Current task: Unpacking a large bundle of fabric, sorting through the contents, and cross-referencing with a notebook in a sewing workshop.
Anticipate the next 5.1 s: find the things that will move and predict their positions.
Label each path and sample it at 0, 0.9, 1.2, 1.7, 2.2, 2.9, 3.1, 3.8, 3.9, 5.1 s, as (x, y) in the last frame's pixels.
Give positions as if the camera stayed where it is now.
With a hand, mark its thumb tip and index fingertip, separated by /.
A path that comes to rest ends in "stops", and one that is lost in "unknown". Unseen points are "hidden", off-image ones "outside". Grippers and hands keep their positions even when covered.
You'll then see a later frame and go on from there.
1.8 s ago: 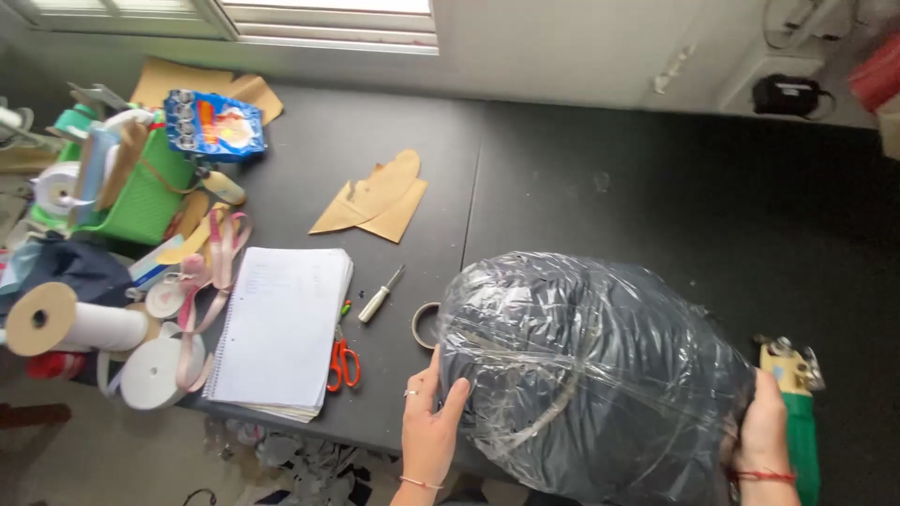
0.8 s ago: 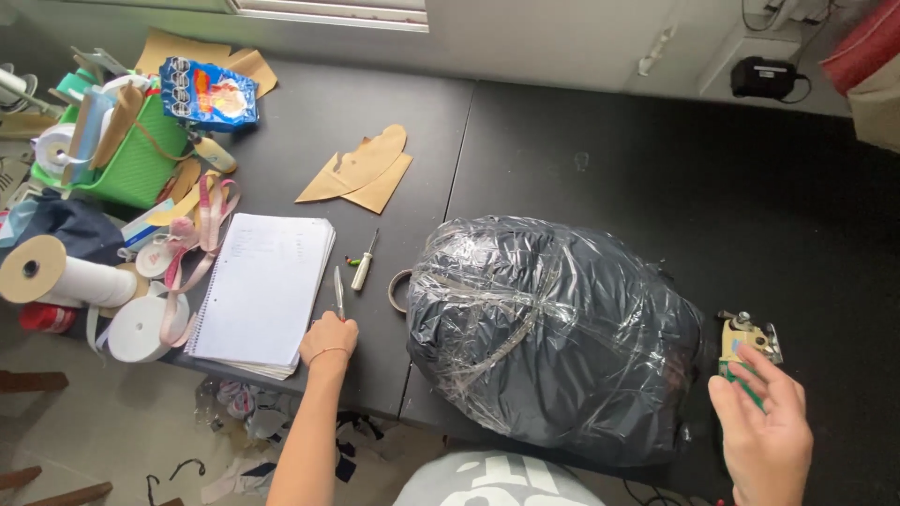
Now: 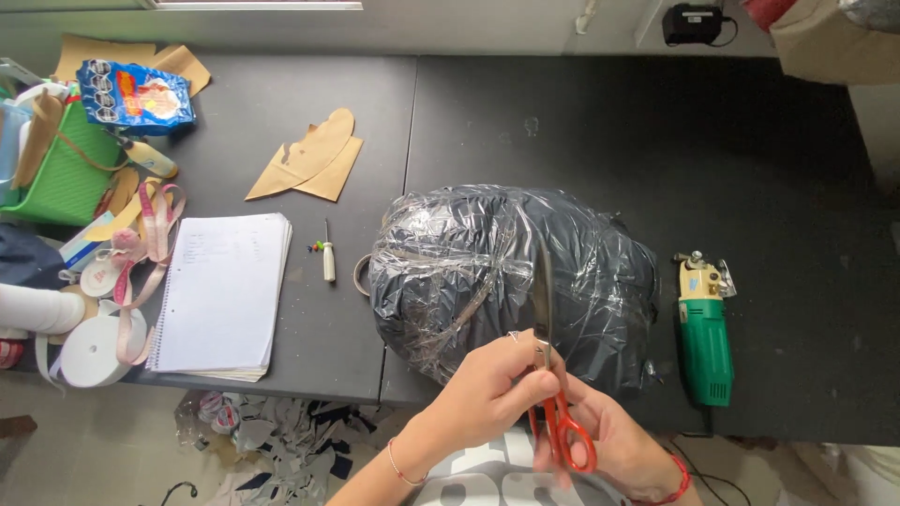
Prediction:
orange-handled scissors: (550, 377) (569, 449) (558, 440) (552, 434) (552, 432) (578, 450) (579, 445) (552, 436) (547, 432) (559, 423)
left hand: (550, 375)/(554, 393) (528, 317)/(523, 329) (526, 317)/(520, 330) (527, 319)/(522, 331) (532, 320)/(513, 328) (519, 317)/(521, 323) (550, 332)/(520, 323) (522, 327)/(516, 332) stops
right hand: (567, 447)/(529, 364) (592, 476)/(546, 484) (562, 470)/(534, 466) (532, 481)/(528, 454) (527, 463)/(531, 459) (583, 491)/(553, 481) (583, 479)/(554, 472) (556, 459)/(529, 464) (540, 450)/(525, 460) (559, 450)/(540, 470)

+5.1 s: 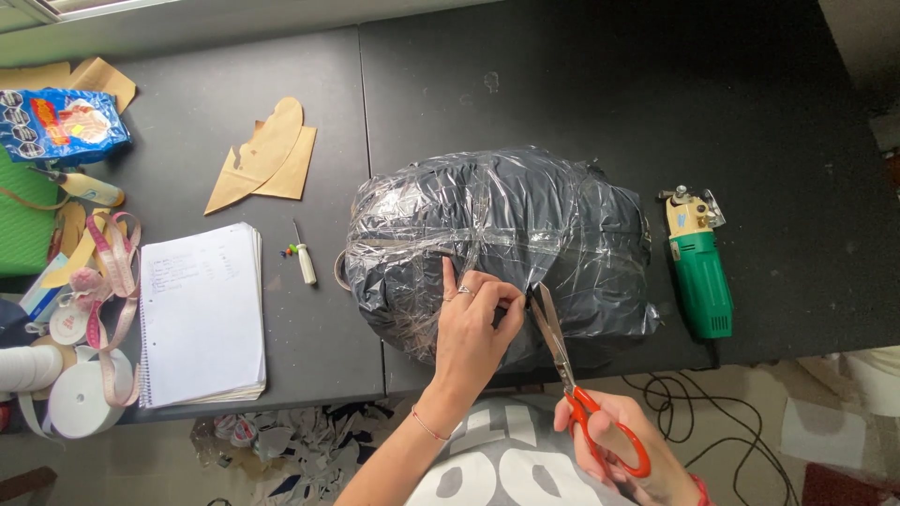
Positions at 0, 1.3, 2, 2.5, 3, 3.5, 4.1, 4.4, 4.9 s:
black plastic-wrapped fabric bundle: (498, 256) (500, 266) (502, 262) (497, 276) (492, 288) (492, 292) (489, 299) (485, 291) (495, 283)
orange-handled scissors: (571, 387) (542, 291) (575, 337) (547, 333) (527, 313) (528, 319) (528, 299) (598, 271) (565, 238)
left hand: (516, 296)/(510, 303) (515, 295)/(507, 306) (514, 223)/(487, 246) (478, 310)/(469, 300) (477, 338)/(461, 328) (477, 346)/(458, 337) (473, 373)/(449, 365) (489, 327)/(454, 337) (470, 292)/(457, 312)
right hand: (575, 412)/(559, 433) (527, 313)/(534, 332) (585, 360)/(558, 379) (565, 349)/(530, 373) (530, 333)/(504, 349) (518, 348)/(520, 364) (525, 322)/(510, 338) (554, 314)/(577, 319) (566, 274)/(577, 261)

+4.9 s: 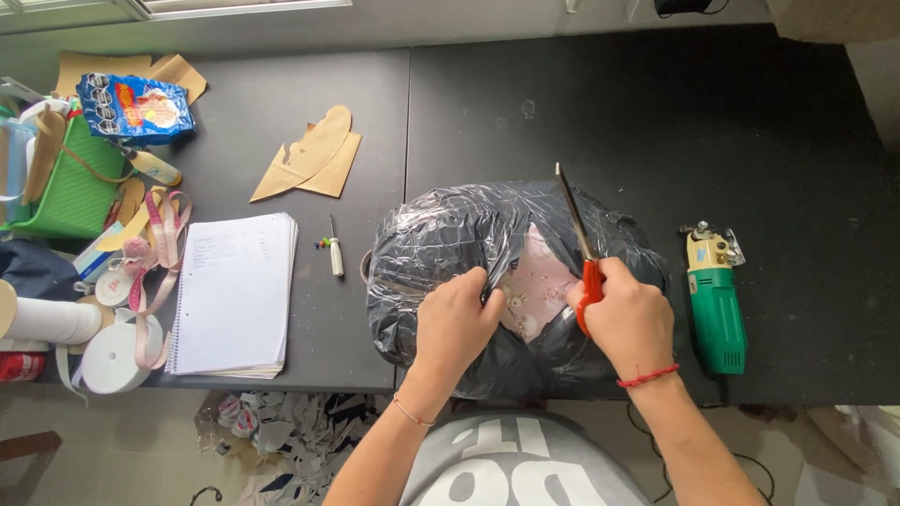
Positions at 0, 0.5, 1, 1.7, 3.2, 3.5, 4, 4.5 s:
black plastic-wrapped fabric bundle: (517, 290) (523, 288) (513, 294) (498, 309) (502, 299) (508, 292) (498, 284) (495, 280)
orange-handled scissors: (588, 256) (611, 281) (632, 319) (568, 344) (563, 344) (584, 301) (547, 322) (535, 334)
left hand: (493, 295)/(479, 311) (509, 303)/(524, 283) (501, 324)/(512, 338) (513, 338)/(516, 354) (502, 339)/(499, 357) (514, 309)/(514, 315) (516, 304)/(522, 301) (507, 311)/(507, 320)
right hand: (586, 289)/(597, 278) (595, 310)/(607, 293) (674, 355)/(670, 303) (622, 314)/(615, 313) (616, 335)/(618, 323) (656, 283)/(661, 257) (621, 353)/(591, 282) (608, 382)/(555, 308)

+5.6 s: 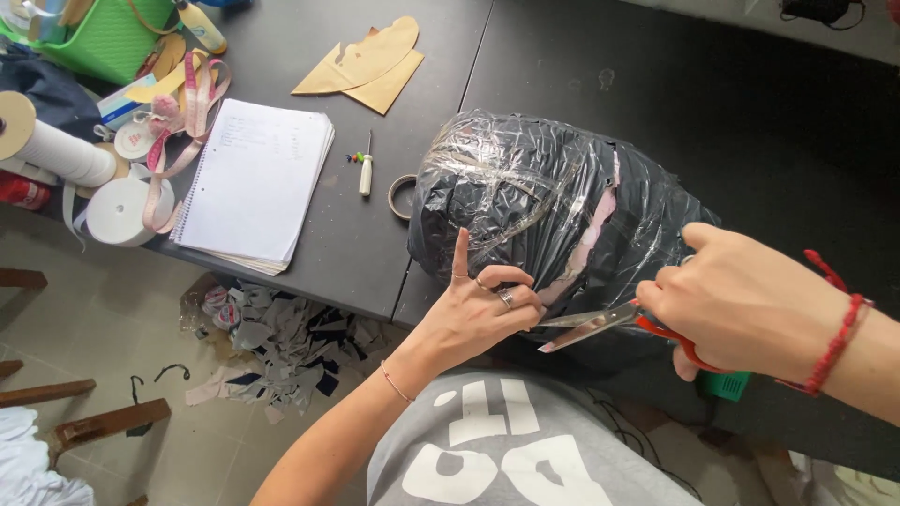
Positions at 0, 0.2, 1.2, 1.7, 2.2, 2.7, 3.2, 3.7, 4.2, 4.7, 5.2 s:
black plastic-wrapped fabric bundle: (560, 236) (556, 240) (562, 234) (569, 237) (556, 245) (559, 237) (609, 88) (568, 117) (568, 122) (558, 124) (553, 124)
orange-handled scissors: (630, 315) (590, 315) (738, 304) (656, 366) (677, 325) (677, 325) (677, 325) (677, 325) (659, 326) (657, 299) (588, 238)
left hand: (525, 301)/(525, 317) (526, 301)/(523, 320) (535, 272)/(534, 254) (544, 189)/(581, 119) (558, 136)/(549, 138) (579, 127)/(575, 133) (529, 149)/(535, 122) (552, 173)/(547, 154) (551, 176)/(556, 158) (561, 169)/(559, 167) (560, 170)/(554, 174)
right hand: (672, 365)/(691, 314) (646, 317)/(653, 316) (717, 336)/(718, 329) (652, 359)/(660, 362) (618, 165)/(626, 151) (639, 147)/(648, 152) (653, 123)/(657, 109) (721, 227)/(731, 218) (629, 351)/(662, 345) (625, 329)/(629, 322) (582, 277)/(567, 274)

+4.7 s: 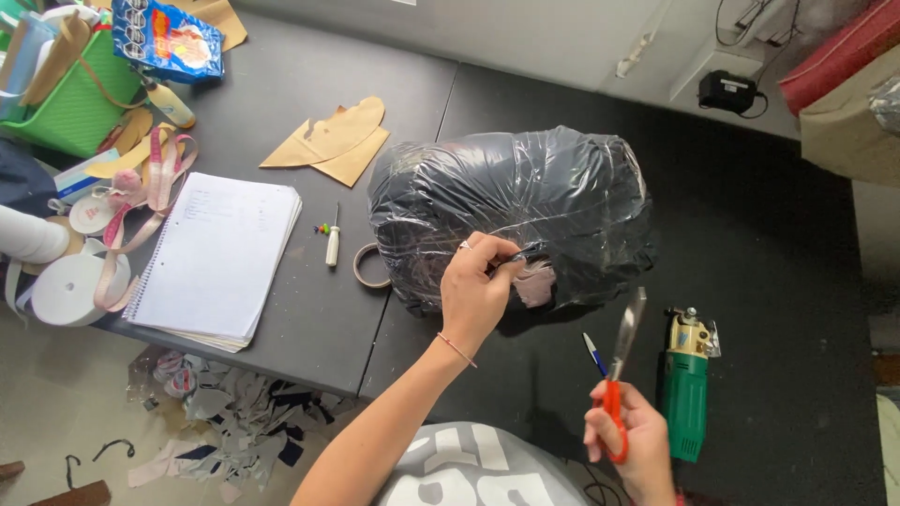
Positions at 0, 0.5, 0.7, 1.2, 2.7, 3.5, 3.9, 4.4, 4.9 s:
orange-handled scissors: (615, 379) (544, 333) (551, 339) (539, 319) (542, 363) (519, 323) (531, 324) (547, 352) (535, 336)
left hand: (517, 262)/(515, 262) (516, 265)/(510, 270) (516, 263)/(511, 266) (513, 274)/(509, 276) (499, 285)/(485, 282) (481, 271)/(488, 282) (481, 255)/(473, 238) (492, 255)/(494, 216) (486, 239)/(482, 217)
right hand: (587, 407)/(592, 399) (542, 371)/(529, 357) (549, 379)/(535, 366) (533, 362)/(520, 340) (537, 395)/(532, 392) (507, 354)/(500, 340) (523, 352)/(516, 357) (548, 387)/(530, 384) (538, 362)/(514, 370)

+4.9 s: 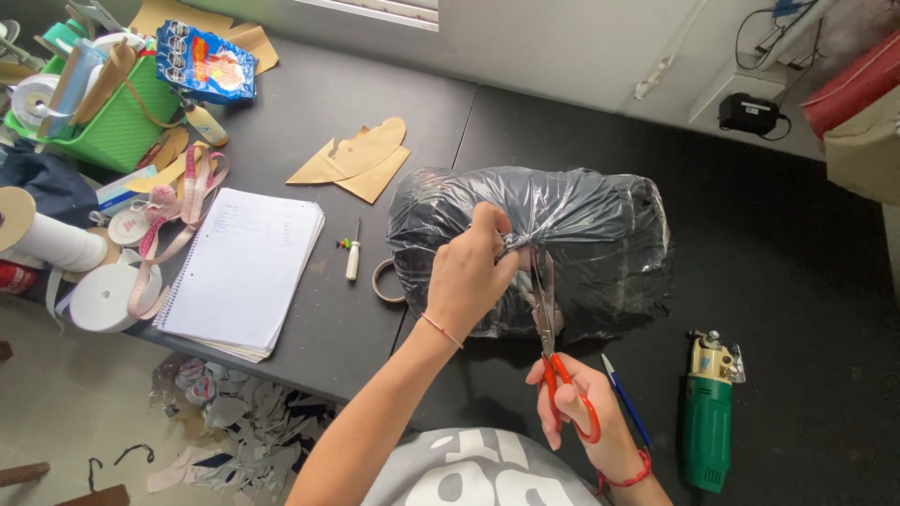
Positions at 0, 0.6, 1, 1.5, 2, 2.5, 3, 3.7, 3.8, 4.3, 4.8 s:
black plastic-wrapped fabric bundle: (530, 253) (532, 271) (532, 283) (533, 292) (534, 309) (534, 307) (541, 324) stops
orange-handled scissors: (550, 351) (540, 371) (553, 401) (546, 423) (552, 399) (552, 398) (571, 452) (554, 464) (559, 443) (563, 426) (596, 440)
left hand: (502, 254)/(498, 233) (521, 316)/(522, 312) (514, 340)/(514, 310) (513, 339)/(517, 339) (525, 363)/(506, 383) (495, 367)/(485, 373) (534, 346)/(518, 361) (540, 396)/(521, 403) (544, 412)/(524, 416) (532, 418)/(508, 418) (489, 332)/(483, 355)
right hand: (553, 377)/(529, 386) (528, 398)/(513, 394) (529, 434)/(533, 433) (540, 459)/(519, 449) (547, 440)/(526, 430) (534, 428)/(530, 434) (585, 490)/(547, 492) (563, 505)/(519, 485) (559, 484)/(521, 454) (574, 453)/(531, 466) (635, 476)/(574, 487)

